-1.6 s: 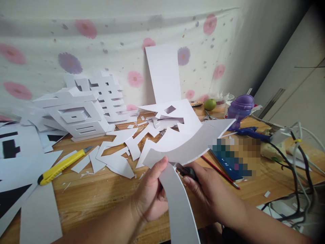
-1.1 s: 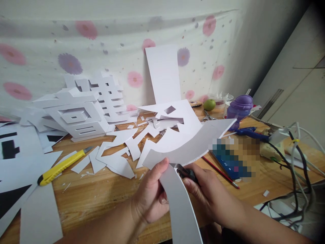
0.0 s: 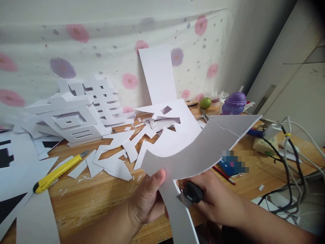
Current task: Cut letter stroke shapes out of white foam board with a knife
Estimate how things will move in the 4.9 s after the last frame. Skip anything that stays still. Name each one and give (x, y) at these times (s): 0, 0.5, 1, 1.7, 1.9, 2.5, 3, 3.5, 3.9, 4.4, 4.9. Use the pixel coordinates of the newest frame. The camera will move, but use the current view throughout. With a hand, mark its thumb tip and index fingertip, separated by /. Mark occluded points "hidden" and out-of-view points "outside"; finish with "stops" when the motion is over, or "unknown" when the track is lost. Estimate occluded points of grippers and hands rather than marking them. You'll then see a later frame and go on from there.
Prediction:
white Y-shaped foam board cutout: (170, 169) (172, 170) (174, 175) (176, 174) (173, 172) (163, 159) (167, 163) (166, 162) (167, 165) (169, 173) (173, 176)
black utility knife: (192, 192) (193, 192) (192, 193) (192, 190) (192, 185) (204, 171) (202, 168) (197, 165) (199, 167) (200, 171) (202, 176)
left hand: (164, 169)/(170, 191) (165, 170)/(170, 207) (168, 175)/(182, 208) (171, 175)/(174, 221) (169, 174)/(181, 204) (163, 159)/(169, 177) (167, 166)/(170, 156) (165, 164)/(165, 150) (168, 169)/(170, 154) (177, 180)/(183, 173) (180, 187)/(184, 168)
right hand: (189, 194)/(185, 198) (184, 192)/(177, 196) (184, 191)/(172, 194) (186, 184)/(175, 187) (186, 182)/(178, 184) (189, 170)/(195, 177) (184, 171)/(184, 170) (184, 168)/(186, 174) (182, 173)/(182, 173) (177, 172)/(178, 176) (182, 171)/(183, 181)

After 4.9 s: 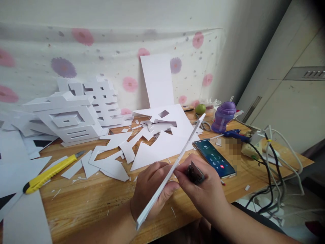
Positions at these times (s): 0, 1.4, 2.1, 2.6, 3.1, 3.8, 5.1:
white Y-shaped foam board cutout: (170, 174) (155, 153) (168, 154) (167, 158) (167, 158) (154, 148) (163, 145)
black utility knife: (196, 174) (197, 169) (182, 181) (180, 178) (182, 174) (188, 174) (181, 173)
left hand: (176, 184)/(180, 167) (165, 160)/(166, 165) (161, 158)/(169, 181) (160, 158)/(163, 188) (161, 158)/(169, 182) (153, 151)/(156, 156) (163, 157)/(164, 169)
right hand: (178, 170)/(179, 179) (177, 177)/(184, 182) (184, 179)/(179, 180) (183, 172)/(174, 170) (184, 167)/(176, 162) (173, 178)/(177, 184) (184, 165)/(179, 170)

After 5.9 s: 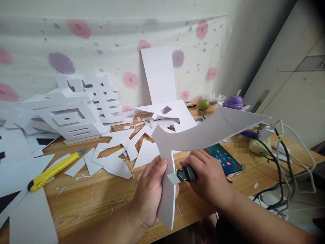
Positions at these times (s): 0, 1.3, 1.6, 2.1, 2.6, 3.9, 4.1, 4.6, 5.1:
white Y-shaped foam board cutout: (168, 143) (170, 144) (169, 143) (171, 145) hidden (160, 135) (162, 135) (166, 135) (159, 134)
black utility knife: (186, 174) (187, 169) (187, 172) (189, 163) (191, 166) (186, 173) (187, 173) (190, 158) (185, 178)
right hand: (188, 163)/(185, 169) (190, 162)/(183, 163) (192, 166)/(184, 168) (191, 163)/(184, 162) (188, 164)/(186, 167) (188, 168)/(183, 172) (189, 167)/(183, 171) (190, 160)/(189, 163) (184, 169)/(181, 175)

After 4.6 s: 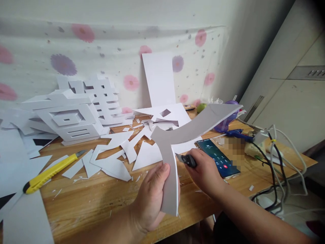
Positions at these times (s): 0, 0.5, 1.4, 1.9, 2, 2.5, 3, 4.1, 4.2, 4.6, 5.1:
white Y-shaped foam board cutout: (167, 138) (160, 137) (163, 139) (154, 137) (152, 137) (154, 137) (153, 140) (152, 130) (152, 130) (146, 137) (149, 139)
black utility knife: (189, 161) (184, 180) (185, 174) (191, 163) (192, 163) (191, 171) (212, 157) (209, 164) (209, 166) (204, 171) (204, 170)
small white foam tip offcut: hidden hidden hidden hidden hidden hidden hidden (197, 153) (196, 154) (188, 164) (192, 179)
left hand: (169, 161)/(172, 181) (167, 158)/(166, 169) (168, 160)/(170, 175) unknown
right hand: (188, 163)/(187, 166) (183, 171)/(180, 177) (186, 168)/(183, 172) (183, 162)/(191, 170) (181, 164)/(188, 172) (175, 177)/(181, 181) (197, 158)/(196, 160) (196, 152)/(196, 149) (196, 152)/(196, 150) (187, 162)/(187, 160) (186, 173)/(184, 169)

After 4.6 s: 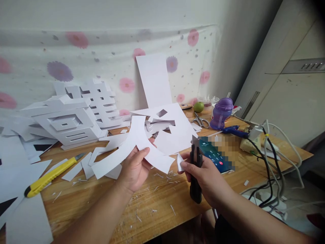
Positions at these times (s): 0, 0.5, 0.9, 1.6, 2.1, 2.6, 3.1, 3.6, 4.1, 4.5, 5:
white Y-shaped foam board cutout: (139, 138) (142, 140) (145, 142) (143, 136) (157, 136) (164, 141) (164, 141) (165, 141) (167, 143) (169, 145) (172, 146)
black utility knife: (196, 168) (195, 167) (189, 170) (187, 176) (178, 176) (180, 172) (180, 172) (181, 172) (184, 167) (185, 165) (187, 165)
small white foam tip offcut: (180, 162) (184, 176) hidden hidden hidden hidden hidden hidden hidden hidden hidden
left hand: (152, 147)/(152, 139) (151, 151)/(153, 145) (154, 152)/(155, 147) (149, 153)/(158, 152) (158, 151)/(159, 157) (162, 159)/(162, 162) (161, 159)/(162, 164) (161, 161)/(163, 164) (163, 162)/(164, 165) (165, 165)/(165, 167) (166, 166)/(168, 171)
right hand: (179, 160)/(180, 158) (178, 170)/(177, 166) (172, 172)/(174, 175) (171, 170)/(176, 181) (170, 187)/(170, 173) (170, 185)/(174, 169) (169, 185)/(176, 170) (173, 181)/(177, 167) (177, 177)/(179, 164) (179, 172)/(182, 167) (181, 169)/(183, 163)

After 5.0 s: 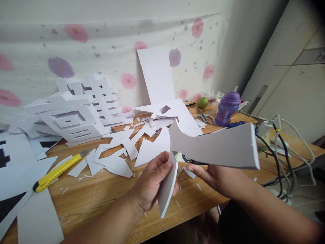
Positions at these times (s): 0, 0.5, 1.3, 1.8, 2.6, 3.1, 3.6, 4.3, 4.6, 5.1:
white Y-shaped foam board cutout: (178, 142) (172, 138) (169, 136) (169, 136) (172, 137) (174, 139) (165, 134) (164, 133) (165, 134) (168, 136)
black utility knife: (193, 161) (192, 158) (188, 169) (188, 167) (190, 166) (194, 162) (183, 174) (186, 170) stops
left hand: (172, 162)/(174, 168) (170, 155)/(169, 167) (167, 154)/(169, 162) (168, 154)/(168, 160) (169, 156)/(169, 162) (170, 158)/(171, 162) (166, 150)/(166, 158) (166, 149)/(164, 157) (167, 151)/(166, 158) (167, 152)/(166, 158)
right hand: (188, 165)/(189, 159) (184, 165)/(189, 156) (177, 177)/(183, 167) (177, 178)/(184, 168) (181, 174)/(188, 166) (184, 168)/(185, 156) (176, 184)/(183, 174) (177, 179)/(185, 169) stops

